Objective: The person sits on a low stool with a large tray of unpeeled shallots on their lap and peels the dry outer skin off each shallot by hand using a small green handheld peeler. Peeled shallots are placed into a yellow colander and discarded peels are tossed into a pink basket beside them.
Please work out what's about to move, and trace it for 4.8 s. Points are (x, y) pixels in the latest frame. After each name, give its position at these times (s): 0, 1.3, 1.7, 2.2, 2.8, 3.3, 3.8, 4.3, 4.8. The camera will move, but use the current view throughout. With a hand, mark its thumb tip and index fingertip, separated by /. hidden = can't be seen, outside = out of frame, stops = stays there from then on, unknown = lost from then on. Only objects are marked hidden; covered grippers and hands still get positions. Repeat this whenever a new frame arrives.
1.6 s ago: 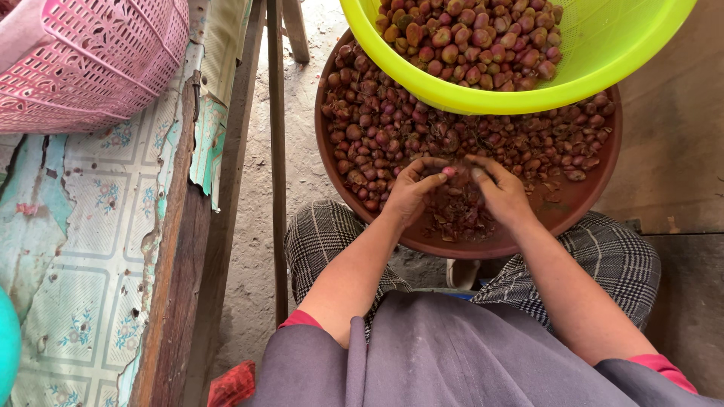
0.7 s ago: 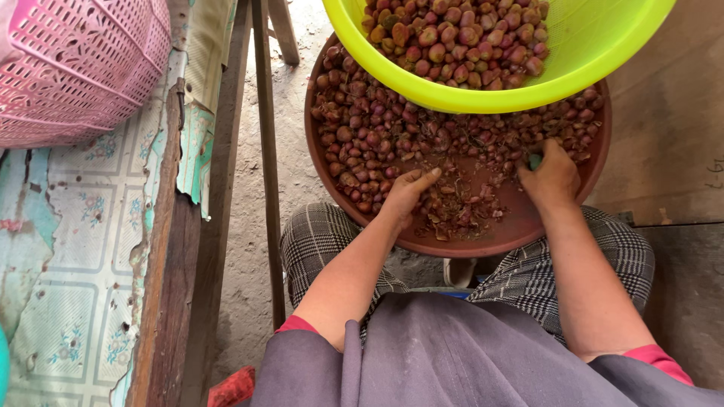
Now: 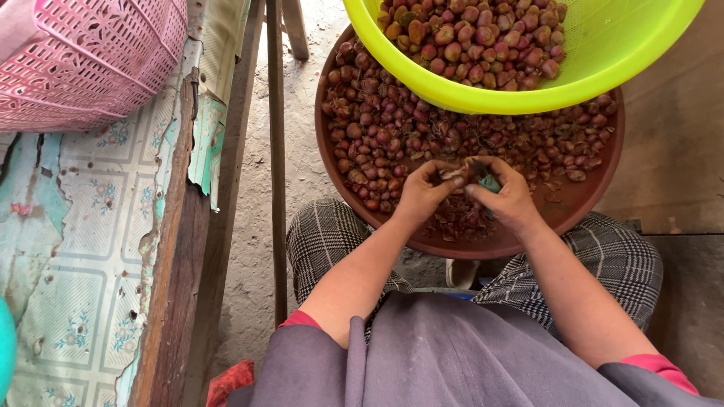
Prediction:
small green peeler: (488, 181) (472, 202) (474, 201) (467, 192) (470, 196) (485, 188) (474, 203) stops
left hand: (459, 179)/(458, 168) (455, 183)/(454, 180) (459, 194)/(457, 186) (452, 188)/(451, 178) (450, 187)/(451, 178) (454, 192)/(450, 178) (448, 185)/(449, 178) stops
right hand: (468, 189)/(471, 164) (470, 187)/(467, 180) (470, 182)/(469, 180) (470, 181)/(466, 172) (469, 189)/(462, 178) (466, 186)/(468, 180) (472, 190)/(461, 177) stops

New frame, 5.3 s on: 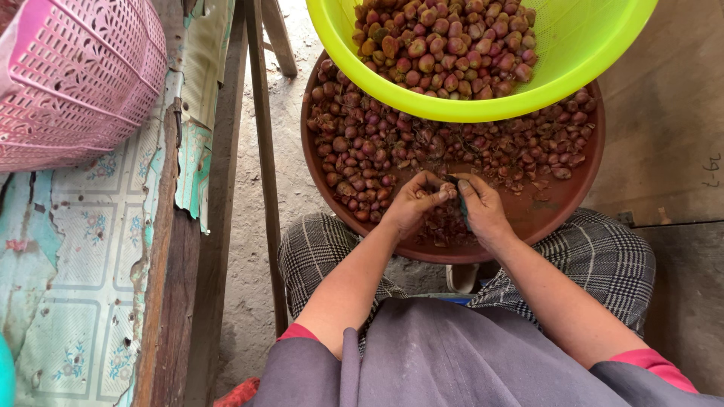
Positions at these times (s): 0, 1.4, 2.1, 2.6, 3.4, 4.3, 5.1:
small green peeler: (462, 201) (480, 183) (455, 206) (463, 208) (503, 164) hidden hidden
small red shallot: (448, 190) (445, 189) (429, 196) (445, 190) hidden hidden hidden
left hand: (443, 193)/(441, 184) (441, 192)/(443, 180) (420, 185)/(434, 161) (414, 175)/(420, 149) (411, 179)/(411, 166) (429, 179)/(427, 174) (440, 194)/(437, 185)
right hand: (461, 179)/(451, 174) (462, 185)/(468, 155) (438, 197)/(437, 179) (449, 192)/(446, 182) (486, 156)/(488, 136) (447, 186)/(444, 170) (452, 184)/(448, 175)

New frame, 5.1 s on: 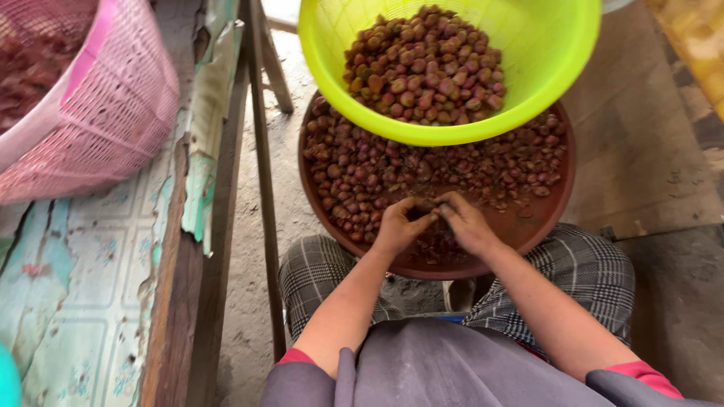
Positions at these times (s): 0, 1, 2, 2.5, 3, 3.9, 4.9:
small green peeler: hidden (461, 215) (531, 164) (469, 199) (401, 213) (400, 231) (316, 159)
yellow colander of shallots: (449, 45) (449, 45) (454, 23) (460, 87) stops
large handful of shallot peels: (437, 245) (437, 245) (437, 245) (437, 245) (437, 245) (437, 238) (317, 155)
left hand: (432, 217)/(429, 208) (354, 159)/(341, 142) (319, 100)/(320, 84) (391, 165)/(387, 154) (407, 184)/(408, 187) (414, 214)/(415, 205) (333, 121)/(339, 110)
right hand: (442, 206)/(439, 199) (448, 218)/(442, 201) (517, 153)/(529, 132) (449, 199)/(451, 185) (484, 232)/(485, 209) (449, 238)/(453, 208) (367, 119)/(371, 122)

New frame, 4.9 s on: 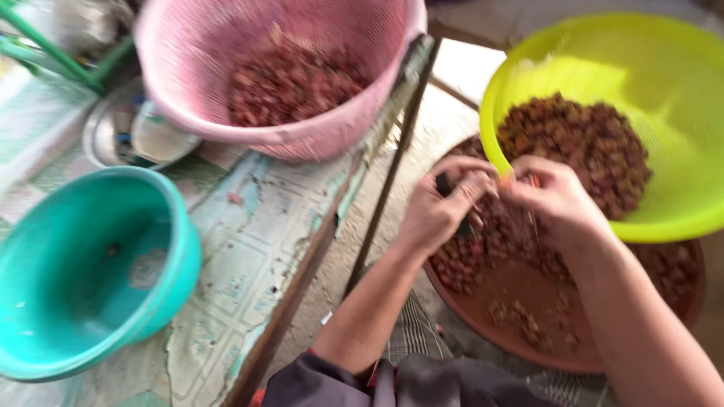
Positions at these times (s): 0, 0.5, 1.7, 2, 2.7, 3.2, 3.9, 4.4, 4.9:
small green peeler: (452, 201) (324, 26) (436, 181) (465, 220) (457, 259) (443, 258) (463, 289) (476, 296) (437, 168)
large handful of shallot peels: (503, 203) (328, 28) hidden hidden hidden hidden hidden hidden hidden
small handful of shallot peels: (529, 321) (529, 321) (529, 321) (529, 321) (529, 321) (507, 315) (509, 318) (521, 325) (480, 183)
left hand: (483, 177)/(489, 171) (332, 46)/(319, 21) unknown
right hand: (504, 185)/(504, 189) outside (443, 152)/(441, 123) (608, 298)/(592, 283) (525, 309)/(528, 282) (483, 314)/(483, 300) (513, 330)/(515, 310) (519, 345)/(529, 348) (480, 143)/(462, 160)

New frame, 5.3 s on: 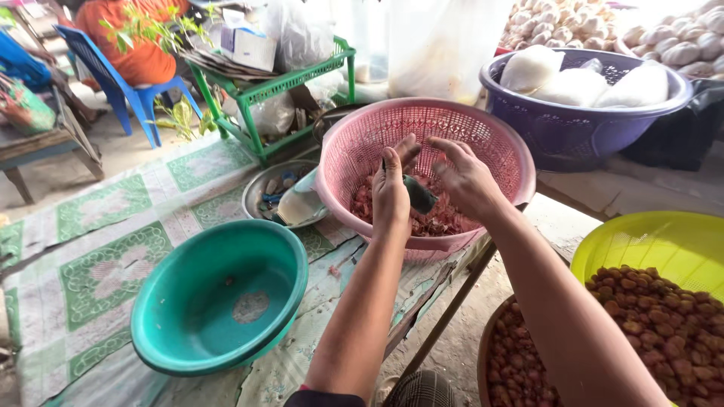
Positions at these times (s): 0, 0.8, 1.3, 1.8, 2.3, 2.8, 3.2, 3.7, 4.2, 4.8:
small green peeler: (416, 192) (568, 404) outside outside outside outside outside outside outside outside
left hand: (386, 147)/(411, 135) (514, 362)/(518, 334) outside outside outside outside outside outside outside outside
right hand: (432, 172)/(430, 151) (558, 402)/(547, 373) outside outside outside outside outside outside outside outside

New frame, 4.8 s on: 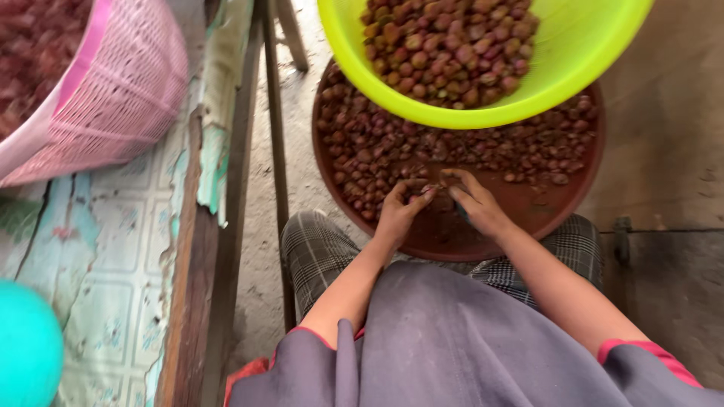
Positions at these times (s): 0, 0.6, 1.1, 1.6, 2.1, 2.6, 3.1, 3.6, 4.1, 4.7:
small green peeler: (459, 208) (452, 209) (456, 213) (458, 212) (470, 220) (471, 209) (483, 190) (464, 199) (464, 203) (462, 221)
small red shallot: (429, 191) (436, 198) (437, 202) (439, 201) (436, 203) (433, 196) hidden hidden hidden hidden
small red shallot: hidden hidden hidden hidden hidden hidden (413, 192) (441, 199) (439, 200) (439, 206)
left hand: (428, 196)/(425, 183) (433, 202)/(436, 196) (438, 208)/(433, 194) (438, 205)/(436, 195) (441, 210)/(433, 188) (434, 205)/(430, 186) (421, 194)/(415, 195) (436, 197)/(438, 194) (435, 199)/(434, 198) (415, 183)/(435, 181)
right hand: (449, 190)/(446, 174) (448, 206)/(443, 197) (451, 206)/(443, 191) (454, 206)/(446, 191) (461, 200)/(448, 188) (459, 200)/(458, 184) (463, 195)/(467, 173) (448, 203)/(452, 195) (445, 203)/(444, 193) (447, 198)/(435, 193)

